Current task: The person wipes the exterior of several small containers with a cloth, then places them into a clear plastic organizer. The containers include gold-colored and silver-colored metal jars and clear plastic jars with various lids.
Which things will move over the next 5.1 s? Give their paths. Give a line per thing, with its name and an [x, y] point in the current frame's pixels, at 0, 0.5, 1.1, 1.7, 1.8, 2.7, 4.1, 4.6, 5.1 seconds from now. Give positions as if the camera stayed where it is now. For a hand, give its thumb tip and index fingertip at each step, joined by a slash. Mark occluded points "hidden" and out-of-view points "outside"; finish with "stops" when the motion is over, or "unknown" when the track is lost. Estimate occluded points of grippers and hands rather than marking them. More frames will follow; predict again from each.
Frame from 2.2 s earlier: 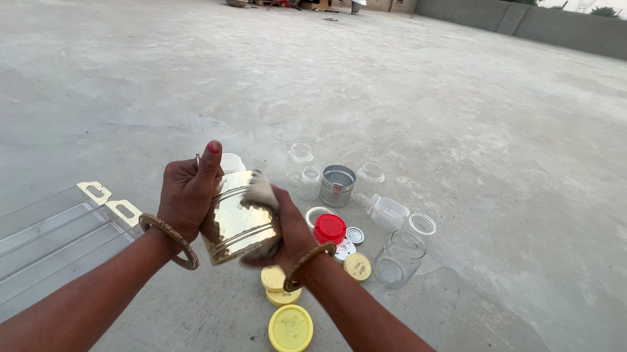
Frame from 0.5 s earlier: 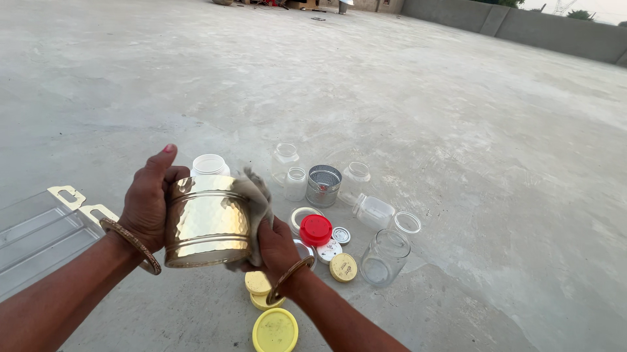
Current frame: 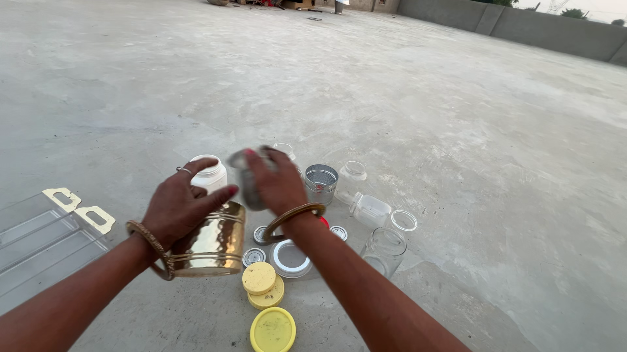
gold hammered metal jar: [209, 241] [216, 236] [221, 228] [269, 199] [273, 200] [276, 208] [236, 224] [248, 229] [257, 233]
grey wiping cloth: [247, 178] [234, 175] [216, 162] [219, 162] [236, 168] [264, 182] [211, 192] [272, 203] [231, 211]
left hand: [232, 192]/[214, 168] [222, 174]/[225, 177] [193, 159]/[207, 172] [219, 168]/[208, 154] [244, 192]/[243, 169] [259, 191]/[266, 178] [209, 180]/[225, 198] [268, 217]/[266, 180] [227, 180]/[242, 201]
right hand: [248, 149]/[259, 149] [249, 161]/[244, 143] [223, 197]/[240, 194] [307, 185]/[288, 188] [307, 187]/[287, 188] [302, 181]/[292, 189] [242, 170]/[259, 203] [294, 166]/[277, 197] [296, 168]/[288, 202]

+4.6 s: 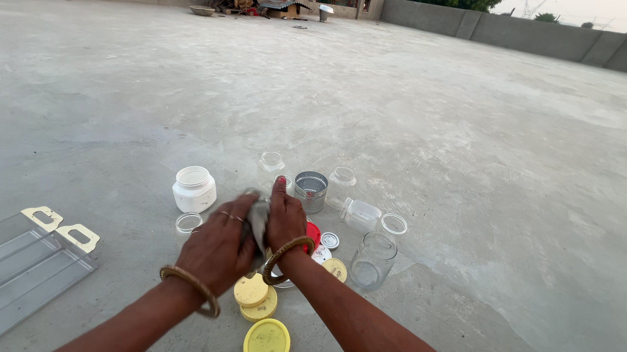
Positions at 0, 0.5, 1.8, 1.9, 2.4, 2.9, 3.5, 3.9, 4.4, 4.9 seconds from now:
gold hammered metal jar: [233, 245] [244, 249] [251, 241] [253, 244] [259, 234] [261, 217] [264, 215] [241, 208] [240, 208] [231, 209]
grey wiping cloth: [258, 217] [216, 227] hidden hidden hidden [242, 207] [238, 202] [222, 187] [223, 171] [214, 177]
left hand: [255, 232]/[251, 193] [211, 195]/[227, 215] [255, 246]/[255, 249] [252, 265]/[254, 260] [252, 256]/[254, 249] [244, 183]/[258, 201] [241, 233]/[239, 197] [228, 178]/[212, 178] [235, 164]/[233, 169] [219, 166]/[211, 181]
right hand: [279, 177]/[264, 210] [281, 180]/[275, 215] [275, 205]/[230, 231] [276, 210]/[235, 235] [285, 206]/[247, 214] [287, 199]/[260, 200] [286, 195]/[242, 208] [264, 194]/[254, 197] [276, 196]/[255, 198] [221, 241]/[256, 182]

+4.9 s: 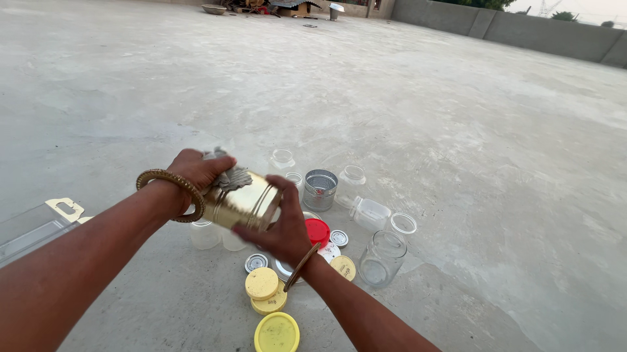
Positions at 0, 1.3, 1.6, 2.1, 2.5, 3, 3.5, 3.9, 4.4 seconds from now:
gold hammered metal jar: [244, 201] [194, 195] [149, 222] [80, 264] [46, 307] [13, 342] outside outside outside
grey wiping cloth: [227, 170] [135, 212] [90, 239] [1, 291] outside outside outside outside outside
left hand: [233, 159]/[225, 175] [156, 174]/[157, 193] [117, 200]/[94, 225] [41, 244]/[10, 264] outside outside outside outside [10, 279]/outside
right hand: [235, 232]/[269, 175] [180, 224]/[236, 163] [136, 247]/[174, 153] [96, 278]/[105, 249] [68, 318]/[68, 294] outside/[43, 336] outside outside [43, 343]/[51, 304]

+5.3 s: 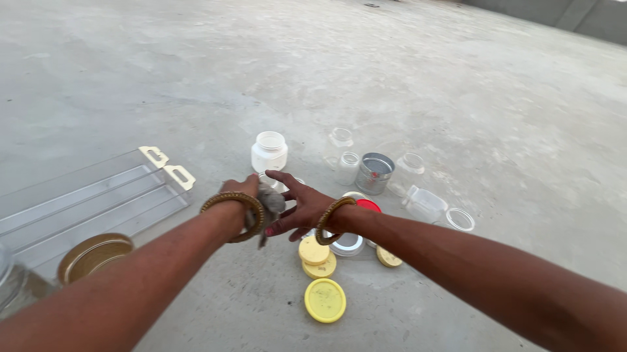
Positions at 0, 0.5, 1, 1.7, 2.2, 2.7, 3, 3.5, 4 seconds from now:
grey wiping cloth: [268, 205] [366, 186] [387, 189] [371, 201] [374, 202] [378, 196] [375, 173] [369, 140] [315, 148]
clear lid with gold ring: [354, 200] [354, 200] [354, 200] [354, 200] [359, 201] [360, 192] [354, 181] [321, 176] [295, 185]
red plastic lid: [367, 208] [367, 208] [367, 208] [378, 217] [387, 222] stops
left hand: [255, 174]/[254, 195] [341, 164]/[342, 187] [334, 189]/[332, 194] [345, 194]/[341, 198] [352, 196]/[348, 198] [358, 184]/[348, 182] [351, 169]/[346, 172] [313, 149]/[311, 155] [275, 147]/[290, 164]
right hand: [272, 232]/[271, 172] [365, 199]/[362, 175] [388, 195]/[379, 180] [372, 205]/[367, 198] [378, 211]/[382, 199] [380, 203]/[386, 196] [381, 178]/[380, 164] [373, 146]/[380, 127] [316, 157]/[325, 138]

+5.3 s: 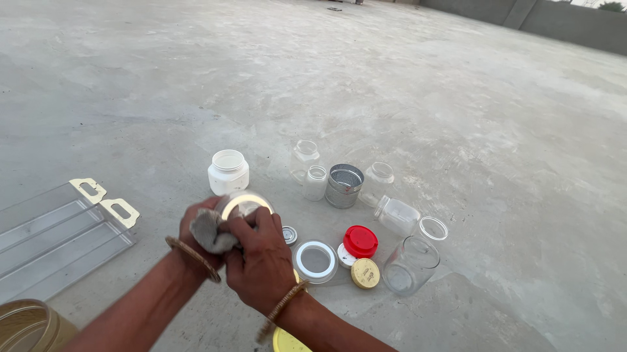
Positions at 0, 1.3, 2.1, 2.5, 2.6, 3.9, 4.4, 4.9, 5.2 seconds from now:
grey wiping cloth: [212, 231] [235, 183] [216, 195] [278, 189] [282, 196] [276, 276] [253, 305] [265, 268] [229, 258]
clear lid with gold ring: [245, 215] [235, 218] [256, 191] [251, 229] [249, 226] [240, 244] [234, 250] [244, 258] [234, 251]
left hand: [222, 198]/[242, 199] [235, 196]/[254, 193] [223, 183]/[247, 184] [231, 203]/[242, 207] [228, 201]/[236, 203] [212, 206]/[219, 220] [212, 208]/[256, 220] [226, 219]/[265, 227] [219, 210]/[259, 225]
right hand: [234, 249]/[223, 226] [240, 205]/[247, 189] [225, 206]/[222, 188] [279, 187]/[285, 185] [283, 194]/[287, 193] [272, 220]/[261, 227] [247, 255]/[240, 244] [252, 233]/[266, 226] [237, 270]/[226, 260]

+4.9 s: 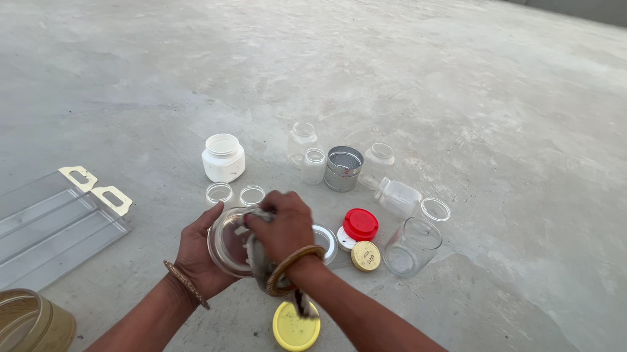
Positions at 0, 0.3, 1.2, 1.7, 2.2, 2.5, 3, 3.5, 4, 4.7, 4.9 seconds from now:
grey wiping cloth: [261, 252] [223, 242] [242, 264] [245, 214] [255, 226] [271, 212] [272, 266] [248, 238] [227, 253] [234, 250] [233, 240]
clear lid with gold ring: [236, 242] [225, 234] [251, 204] [234, 216] [252, 224] [264, 209] [251, 207] [236, 201] [219, 217] [221, 207] [218, 197]
left hand: [219, 203]/[260, 211] [211, 194]/[254, 209] [247, 198]/[260, 181] [214, 172]/[252, 184] [237, 169]/[268, 183] [271, 175]/[267, 176] [267, 214]/[266, 175] [242, 191]/[242, 171] [198, 175]/[236, 182] [202, 170]/[236, 175] [204, 164]/[236, 177]
right hand: [246, 217]/[261, 209] [231, 255]/[219, 245] [255, 222]/[247, 232] [249, 209]/[245, 186] [257, 202]/[250, 182] [269, 189]/[276, 185] [254, 214]/[250, 234] [251, 179]/[242, 187] [231, 263]/[210, 239] [216, 226]/[235, 220] [230, 195]/[237, 202]

